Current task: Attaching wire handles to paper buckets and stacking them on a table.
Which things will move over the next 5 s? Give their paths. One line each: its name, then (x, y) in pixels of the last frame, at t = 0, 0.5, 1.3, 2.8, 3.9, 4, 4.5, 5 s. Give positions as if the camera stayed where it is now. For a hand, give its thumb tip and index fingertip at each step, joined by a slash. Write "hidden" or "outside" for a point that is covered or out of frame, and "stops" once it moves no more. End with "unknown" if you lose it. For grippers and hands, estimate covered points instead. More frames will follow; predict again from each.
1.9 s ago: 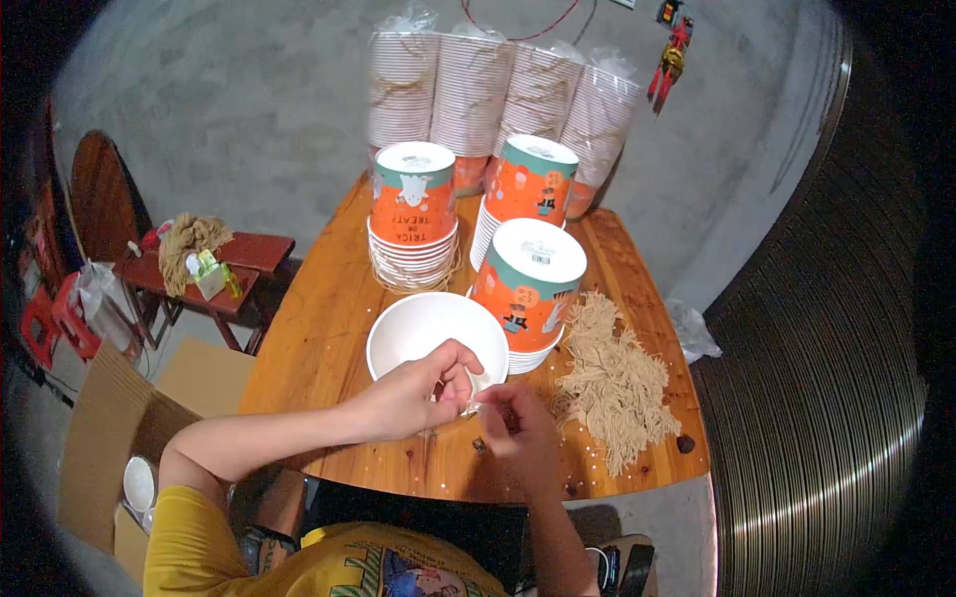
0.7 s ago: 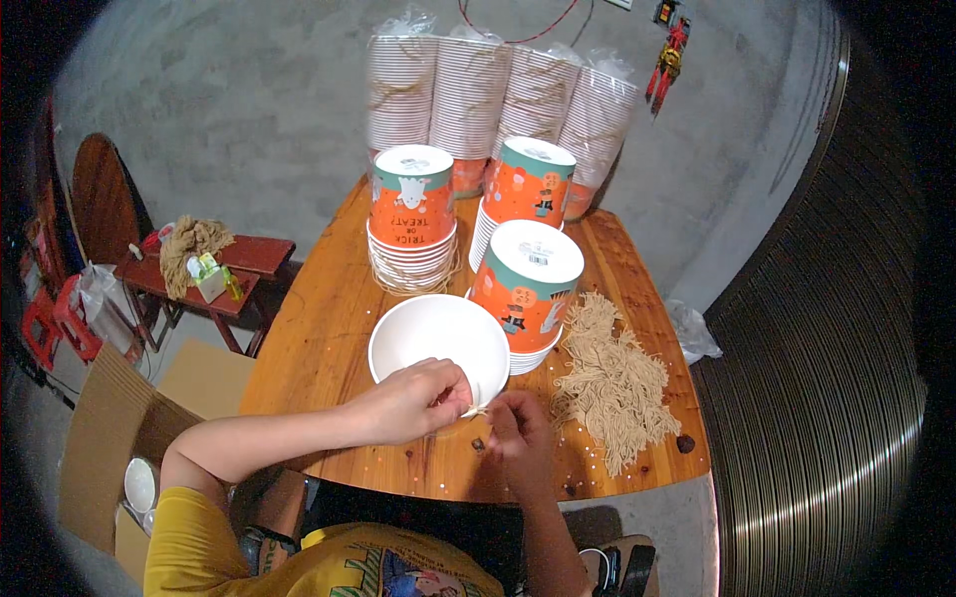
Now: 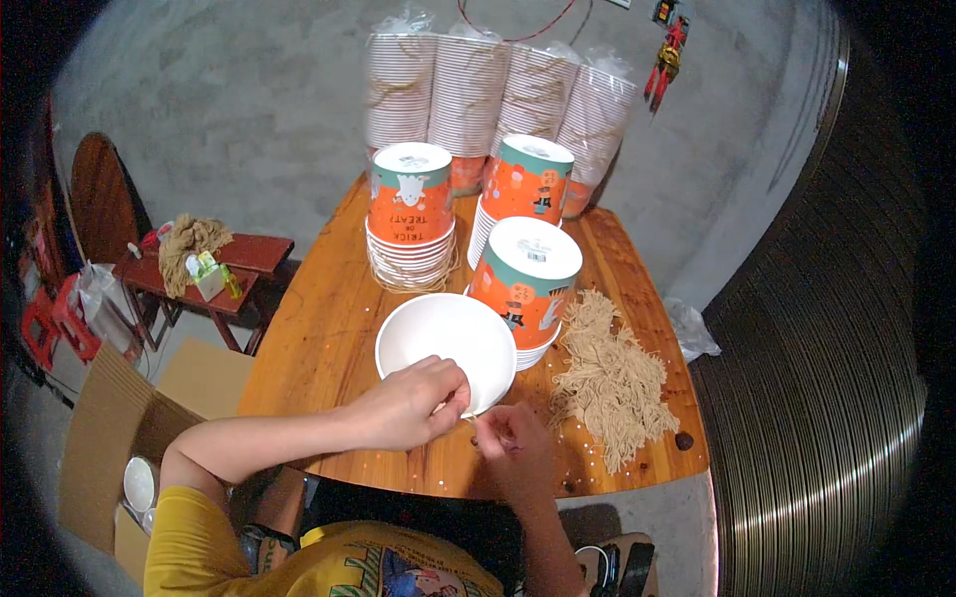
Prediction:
orange Halloween paper bucket: (445, 354) (444, 354) (446, 356) (458, 372) (457, 367) (457, 364) (422, 364) (405, 347)
tan twine handle: (471, 418) (474, 421) (472, 415) (460, 413) (450, 385) (448, 386) (471, 346) (404, 334)
left hand: (460, 407)/(454, 400) (458, 409)/(455, 402) (472, 423)/(466, 414) (451, 437)/(445, 419) (419, 427)/(416, 418) (417, 428)/(418, 414) (344, 353)/(355, 344) (437, 392)/(443, 357)
right hand: (479, 424)/(490, 421) (496, 425)/(487, 427) (484, 424)/(490, 412) (487, 399)/(492, 393) (476, 369)/(482, 370) (475, 367)/(479, 370) (598, 370)/(595, 359) (539, 388)/(531, 394)

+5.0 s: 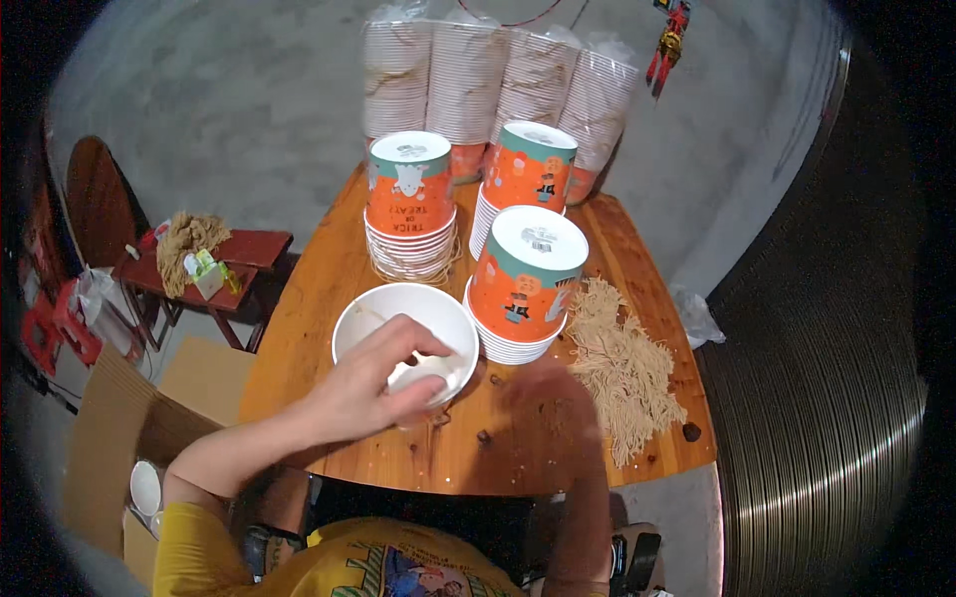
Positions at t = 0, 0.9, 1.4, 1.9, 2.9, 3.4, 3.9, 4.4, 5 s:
orange Halloween paper bucket: (405, 345) (429, 346) (405, 347) (407, 348) (403, 347) (397, 361) (399, 364) (405, 367) (404, 370)
tan twine handle: (403, 331) (452, 359) (466, 377) (455, 365) (432, 364) (438, 323) (434, 327) (443, 334) (445, 334)
left hand: (439, 391)/(445, 354) (473, 398)/(470, 391) (439, 419)/(427, 391) (445, 424)/(452, 413) (434, 411)/(429, 386) (387, 383)/(394, 360) (383, 392)/(407, 358) (393, 404)/(421, 372) (400, 413)/(433, 369)
right hand: (545, 384)/(536, 390) (489, 382)/(470, 367) (563, 374)/(544, 366) (457, 429)/(452, 425) (475, 411)/(474, 410) (442, 404)/(446, 398) (444, 403)/(445, 400) (441, 405)/(444, 401) (453, 396)/(458, 394)

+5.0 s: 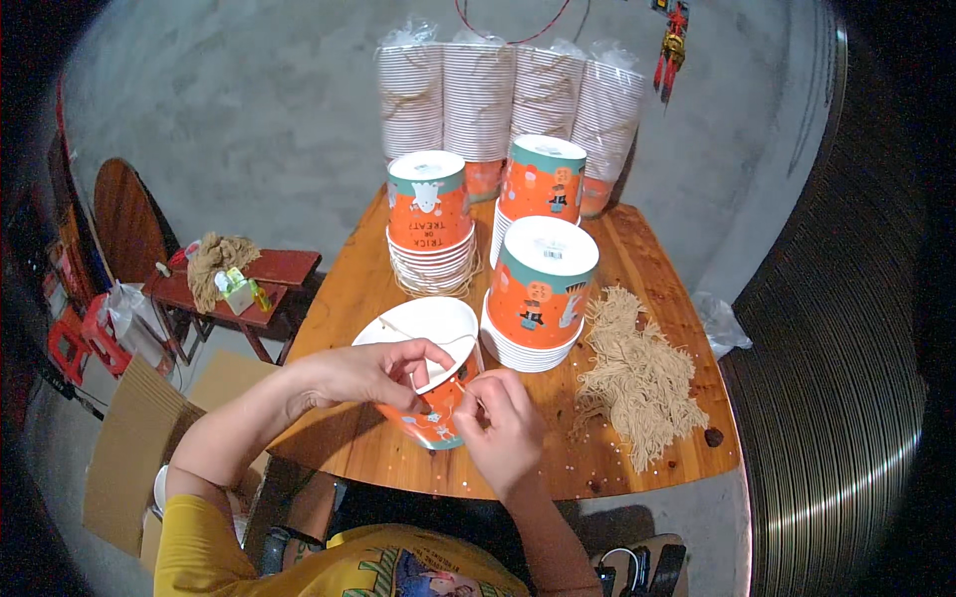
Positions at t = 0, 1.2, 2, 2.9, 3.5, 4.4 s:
orange Halloween paper bucket: (423, 373) (408, 379) stops
tan twine handle: (462, 339) (441, 365) (454, 382) (480, 378) (449, 395) (468, 396)
left hand: (417, 413)/(450, 372) (455, 416)/(460, 414) (458, 379)/(457, 379) (479, 397)/(481, 401) (472, 391)/(476, 393) (460, 408)/(461, 384)
right hand: (469, 398)/(473, 396) (469, 415)/(474, 414) (460, 411)/(472, 384) (492, 375)/(491, 368) (466, 413)/(473, 412) (474, 402)/(478, 395)

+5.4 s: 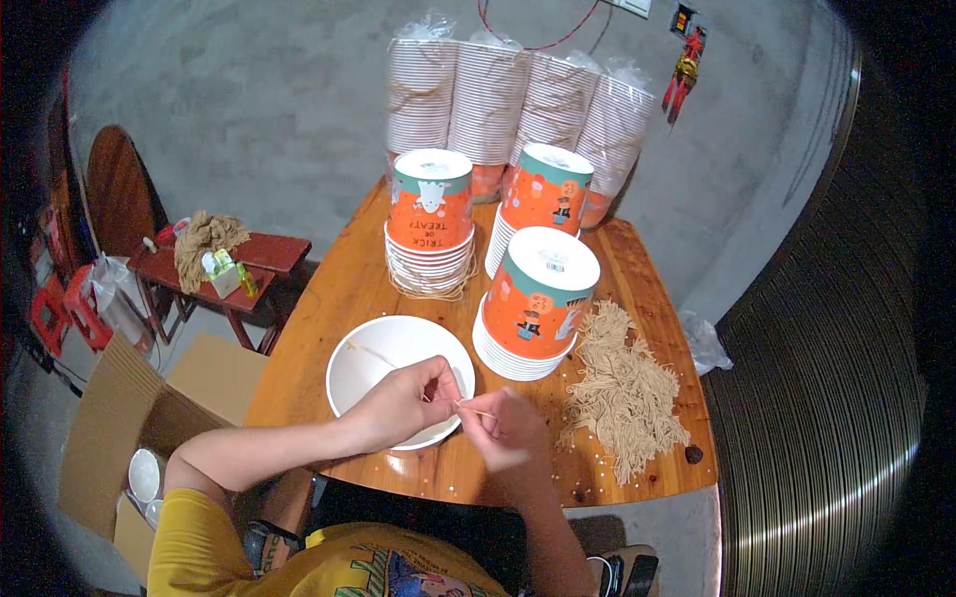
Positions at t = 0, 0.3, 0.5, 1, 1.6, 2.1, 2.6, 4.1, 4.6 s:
orange Halloween paper bucket: (399, 379) (397, 379) (397, 379) (399, 380) (400, 379) (400, 379) (399, 378) (367, 311) (380, 255)
left hand: (452, 408)/(448, 401) (453, 408)/(447, 400) (457, 408)/(452, 394) (458, 407)/(453, 389) (463, 405)/(460, 395) (457, 404)/(452, 401) (459, 396)/(452, 400) (356, 210)/(365, 220) (310, 233)/(339, 169)
right hand: (463, 413)/(471, 409) (464, 412)/(473, 408) (471, 406)/(477, 401) (474, 410)/(479, 398) (477, 411)/(481, 405) (477, 411)/(484, 403) (471, 416)/(478, 404) (396, 412)/(442, 325) (422, 347)/(420, 290)

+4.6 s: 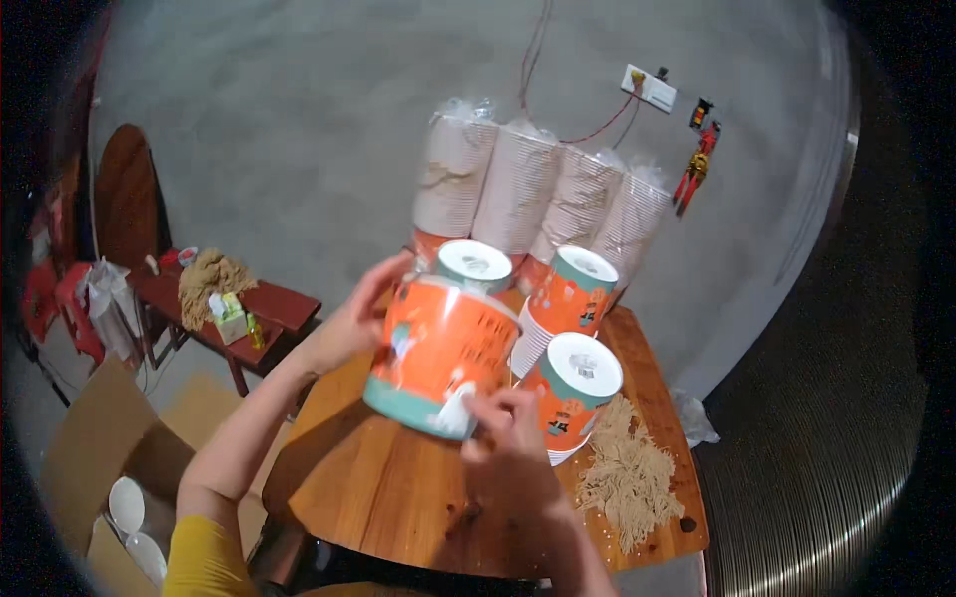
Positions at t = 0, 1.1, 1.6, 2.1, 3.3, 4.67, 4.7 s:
orange Halloween paper bucket: (444, 355) (464, 439) (460, 437) (470, 428) (414, 312) (485, 288) (485, 288)
orange Halloween paper bucket: (571, 390) (571, 390) (571, 390) (571, 390) (571, 390) (586, 379) (585, 372)
left hand: (386, 331)/(404, 259) (427, 448)/(425, 446) (425, 451)/(417, 446) (438, 452)/(436, 447) (366, 220)/(376, 210) (548, 356)/(544, 347) (547, 352)/(545, 339)
right hand: (468, 438)/(477, 390) (479, 373)/(467, 371) (498, 377)/(488, 375) (525, 375)/(515, 375) (483, 346)/(479, 361) (582, 395)/(628, 366) (584, 391)/(632, 360)

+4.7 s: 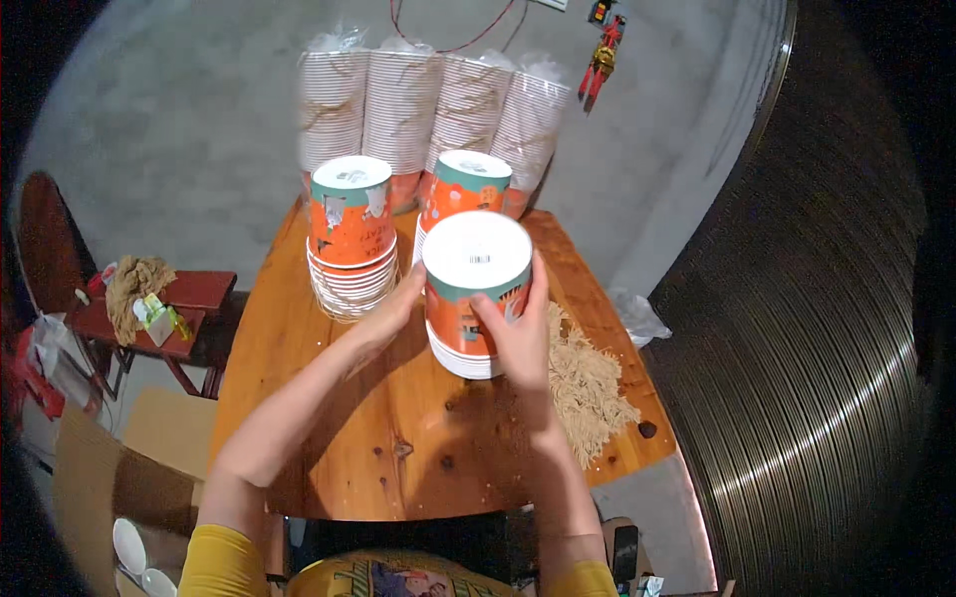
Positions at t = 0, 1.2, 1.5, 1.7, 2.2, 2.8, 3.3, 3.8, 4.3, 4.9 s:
orange Halloween paper bucket: (478, 281) (381, 397) (378, 385) (378, 375) (379, 372) (379, 372) (373, 381) (364, 393) (373, 397) (373, 395)
tan twine handle: hidden hidden (516, 415) (509, 418) (435, 456) (434, 457) (439, 423) (395, 403) (384, 423) (405, 411)
left hand: (430, 266)/(433, 254) (363, 388)/(373, 358) (398, 425)/(418, 392) (400, 436)/(419, 402) (416, 479)/(423, 478) (428, 471)/(415, 463) (384, 408)/(386, 395) (345, 403)/(353, 386) (364, 408)/(371, 396) (392, 426)/(403, 392)
right hand: (481, 302)/(533, 259) (529, 401)/(532, 397) (521, 401)/(520, 393) (516, 408)/(512, 397) (465, 449)/(470, 438) (441, 461)/(436, 456) (454, 419)/(454, 419) (405, 416)/(410, 411) (397, 428)/(398, 422) (418, 422)/(425, 422)

